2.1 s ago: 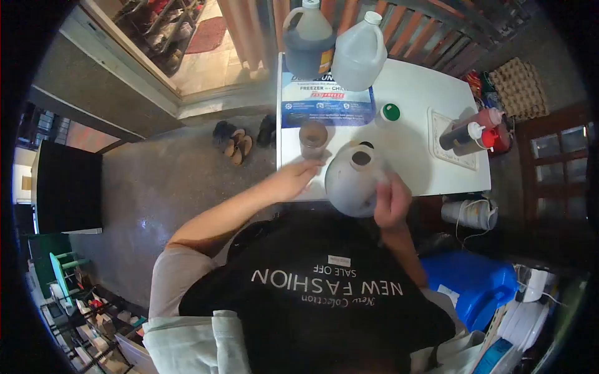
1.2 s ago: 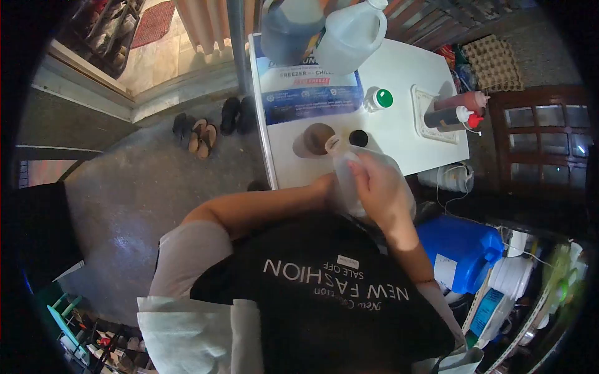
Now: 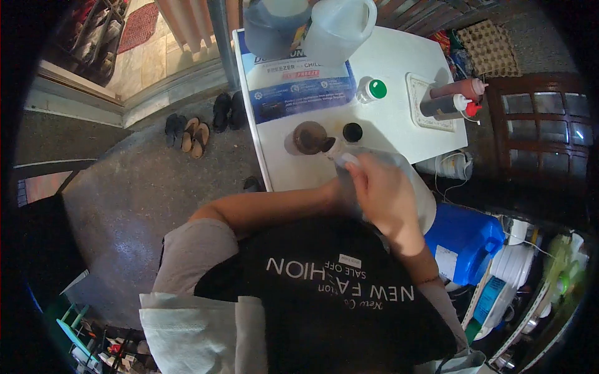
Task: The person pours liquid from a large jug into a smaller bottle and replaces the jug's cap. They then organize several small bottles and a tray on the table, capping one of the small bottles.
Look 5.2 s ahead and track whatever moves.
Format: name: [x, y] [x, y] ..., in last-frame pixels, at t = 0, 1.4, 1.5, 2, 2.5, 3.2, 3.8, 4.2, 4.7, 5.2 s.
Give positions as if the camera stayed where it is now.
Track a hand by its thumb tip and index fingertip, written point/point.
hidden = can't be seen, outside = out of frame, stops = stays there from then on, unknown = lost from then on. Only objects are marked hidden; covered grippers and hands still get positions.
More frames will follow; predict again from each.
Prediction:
translucent gallon jug with a little dark sauce: [382, 185] [385, 186] [385, 186] [384, 186] [383, 188] [374, 187] [376, 189] [390, 197] [405, 208] [389, 196]
white jug cap: hidden hidden hidden hidden hidden hidden [336, 195] [425, 199] [428, 196] [429, 202]
left hand: [369, 194]/[377, 182] [358, 163]/[371, 169] [360, 181]/[367, 173] [373, 175]/[381, 181] [375, 196]/[382, 178] [355, 181]/[368, 177] [344, 197]/[340, 172] [409, 202]/[423, 177] [402, 203]/[432, 175] [376, 210]/[399, 138]
right hand: [353, 164]/[361, 166] [355, 164]/[364, 164] [355, 164]/[364, 164] [354, 164]/[364, 164] [354, 166]/[362, 166] [351, 166]/[356, 164] [405, 184]/[400, 177] [406, 186]/[401, 176] [425, 185]/[419, 170] [427, 190]/[427, 169]

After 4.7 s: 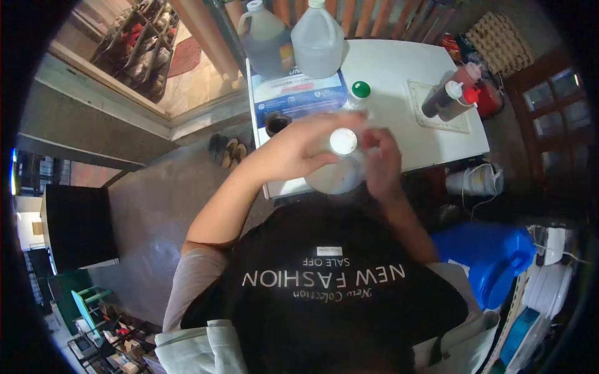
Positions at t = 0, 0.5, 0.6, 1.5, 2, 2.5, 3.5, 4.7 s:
translucent gallon jug with a little dark sauce: [337, 166] [337, 164] [336, 163] [338, 167] [341, 163] [400, 103] [363, 44] [363, 44]
white jug cap: [343, 141] [340, 144] [340, 142] [346, 145] [348, 146] [420, 57] [374, 5] [374, 5]
black nozzle cap: [341, 131] [341, 131] [341, 131] [341, 131] [341, 131] [341, 131] [341, 131] [277, 124]
left hand: [334, 162]/[357, 126] [327, 183]/[338, 108] [326, 183]/[337, 110] [327, 182]/[340, 124] [331, 183]/[334, 113] [236, 156]/[230, 157] [265, 160]/[251, 133] [287, 141]/[278, 111]
right hand: [368, 146]/[362, 135] [349, 140]/[350, 121] [339, 149]/[337, 128] [331, 153]/[333, 142] [352, 162]/[359, 156] [425, 73]/[423, 78] [349, 100]/[350, 89] [273, 135]/[267, 119]

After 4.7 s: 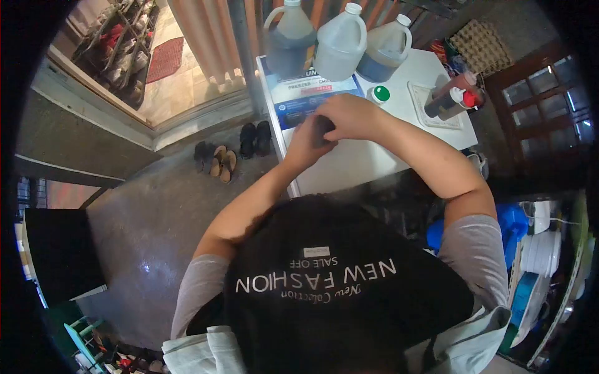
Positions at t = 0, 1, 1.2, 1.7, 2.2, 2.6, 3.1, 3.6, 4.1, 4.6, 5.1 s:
squeeze bottle for dark sauce: [319, 136] [321, 132] [323, 134] [323, 133] [322, 130] [322, 129] [325, 133] [325, 132] [409, 100] [438, 82] [444, 88]
black nozzle cap: [324, 124] [324, 120] [328, 126] [328, 127] [325, 123] [325, 123] [328, 127] [329, 126] [414, 81] [444, 71] [451, 78]
left hand: [335, 142]/[327, 112] [334, 140]/[326, 112] [335, 141]/[328, 112] [333, 139]/[326, 111] [331, 143]/[327, 112] [333, 146]/[333, 115] [330, 154]/[337, 124] [337, 140]/[332, 119] [421, 106]/[409, 82] [447, 83]/[439, 68] [444, 112]/[438, 73]
right hand: [331, 135]/[321, 119] [330, 128]/[332, 112] [335, 136]/[319, 123] [331, 131]/[322, 115] [324, 141]/[313, 110] [313, 134]/[313, 116] [317, 139]/[317, 119] [315, 133]/[325, 115] [419, 127]/[425, 117] [446, 119]/[458, 113] [455, 115]/[457, 97]

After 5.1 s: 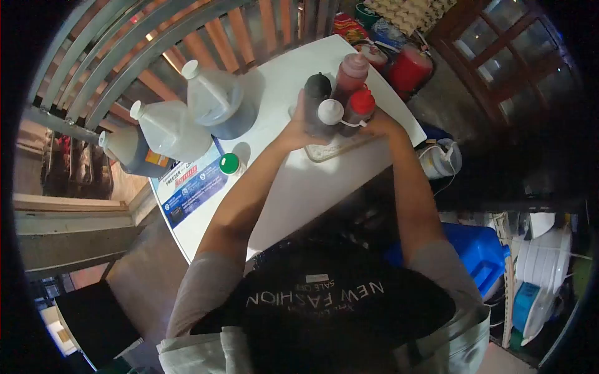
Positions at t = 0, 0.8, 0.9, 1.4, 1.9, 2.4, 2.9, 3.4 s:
squeeze bottle for dark sauce: [316, 105] [314, 101] [314, 101] [314, 101] [317, 95] [316, 95] [315, 101] [303, 117]
black nozzle cap: [317, 86] [316, 86] [316, 86] [316, 86] [320, 84] [319, 86] [316, 93] [301, 110]
small shaker with green lid: [231, 165] [231, 165] [232, 164] [293, 167] [370, 105] [369, 100] [368, 105] [359, 118]
white rectangular tray: [339, 129] [339, 125] [339, 125] [339, 125] [339, 125] [339, 125] [337, 126] [328, 137]
squeeze bottle with white cap: [327, 120] [326, 119] [326, 119] [326, 119] [329, 115] [326, 117] [327, 124] [316, 142]
squeeze bottle with red cap: [357, 111] [354, 111] [354, 111] [354, 111] [354, 111] [354, 111] [355, 115] [348, 130]
pink ketchup squeeze bottle: [350, 78] [347, 77] [347, 77] [347, 77] [347, 77] [347, 77] [346, 84] [334, 97]
left hand: [326, 141]/[301, 85] [257, 155]/[266, 129] [226, 170]/[237, 150] [247, 162]/[238, 127] [326, 131]/[311, 81] [319, 131]/[313, 92] [296, 124]/[284, 124] [281, 141]/[270, 142]
right hand: [358, 130]/[361, 96] [328, 183]/[327, 176] [284, 185]/[278, 162] [298, 184]/[291, 150] [361, 113]/[373, 92] [372, 109]/[372, 76] [378, 98]/[381, 101] [368, 106]/[373, 113]

